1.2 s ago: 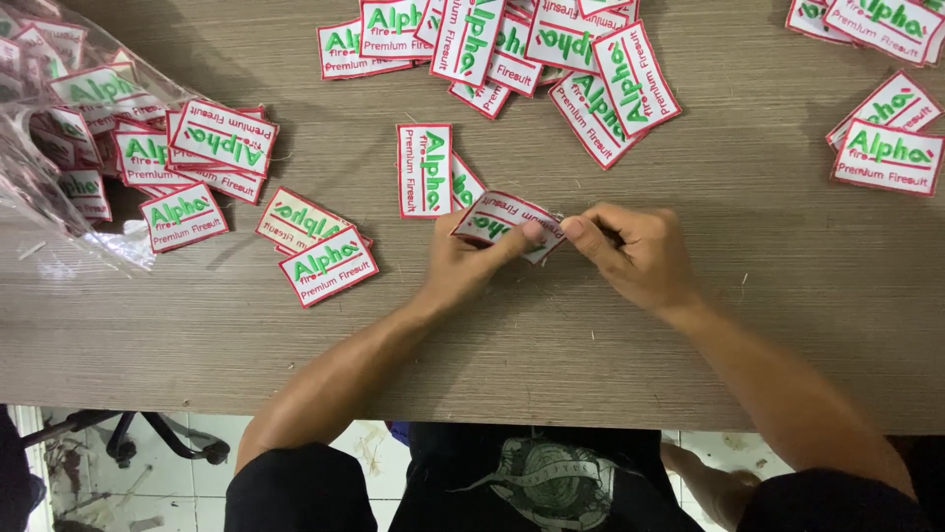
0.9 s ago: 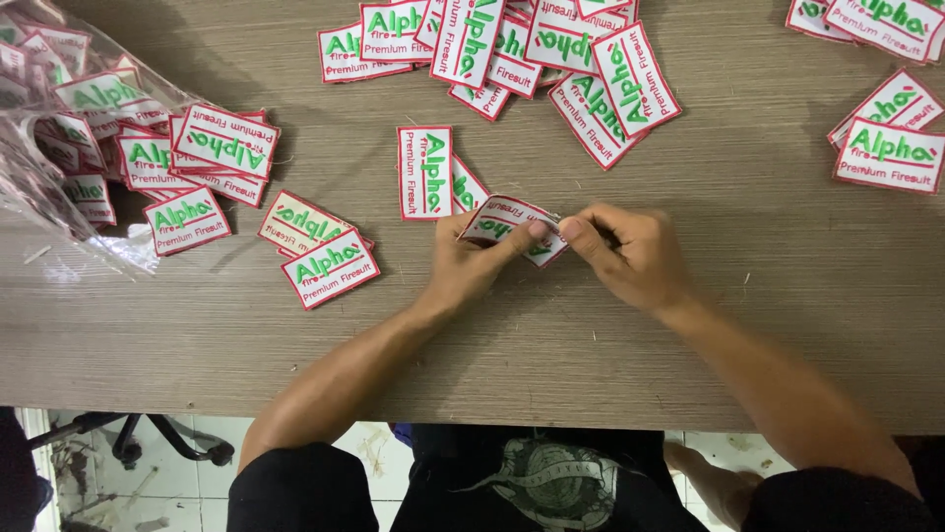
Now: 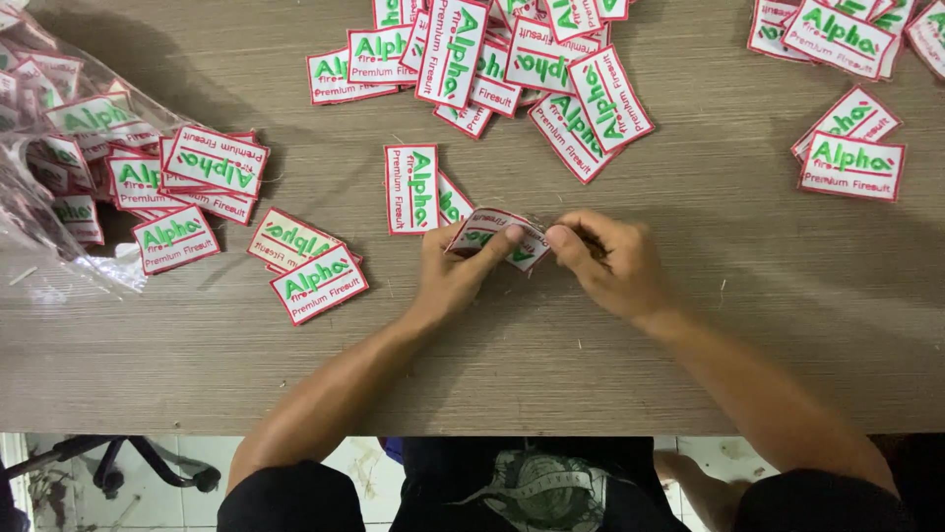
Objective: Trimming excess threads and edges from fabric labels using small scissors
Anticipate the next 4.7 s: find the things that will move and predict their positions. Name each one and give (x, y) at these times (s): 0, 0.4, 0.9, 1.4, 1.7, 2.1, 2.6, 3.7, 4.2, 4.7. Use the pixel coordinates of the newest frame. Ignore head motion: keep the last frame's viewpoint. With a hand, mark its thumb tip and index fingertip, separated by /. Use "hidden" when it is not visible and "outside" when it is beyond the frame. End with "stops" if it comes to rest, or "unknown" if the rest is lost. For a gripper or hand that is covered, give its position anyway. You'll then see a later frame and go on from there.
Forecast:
red-bordered Alpha fabric label: (501, 238) (505, 240) (503, 244) (504, 246) (508, 248) (514, 252) (518, 254) (502, 247) (529, 247) (533, 267)
small thread scissors: (588, 242) (585, 242) (583, 243) (582, 244) (585, 242) (582, 244) (577, 233) (568, 250) (576, 249) (584, 249)
left hand: (531, 227)/(525, 239) (532, 232)/(528, 242) (531, 232)/(530, 244) (534, 239)/(531, 246) (536, 236)/(536, 247) (541, 240)/(540, 250) (541, 243)/(540, 252) (423, 179)/(472, 177) (514, 221)/(522, 223) (508, 230)/(516, 231)
right hand: (554, 223)/(555, 244) (552, 226)/(561, 256) (549, 222)/(559, 258) (546, 223)/(557, 254) (550, 220)/(560, 254) (543, 222)/(557, 258) (554, 220)/(564, 249) (539, 243)/(542, 255) (586, 208)/(565, 226) (542, 237)/(550, 257)

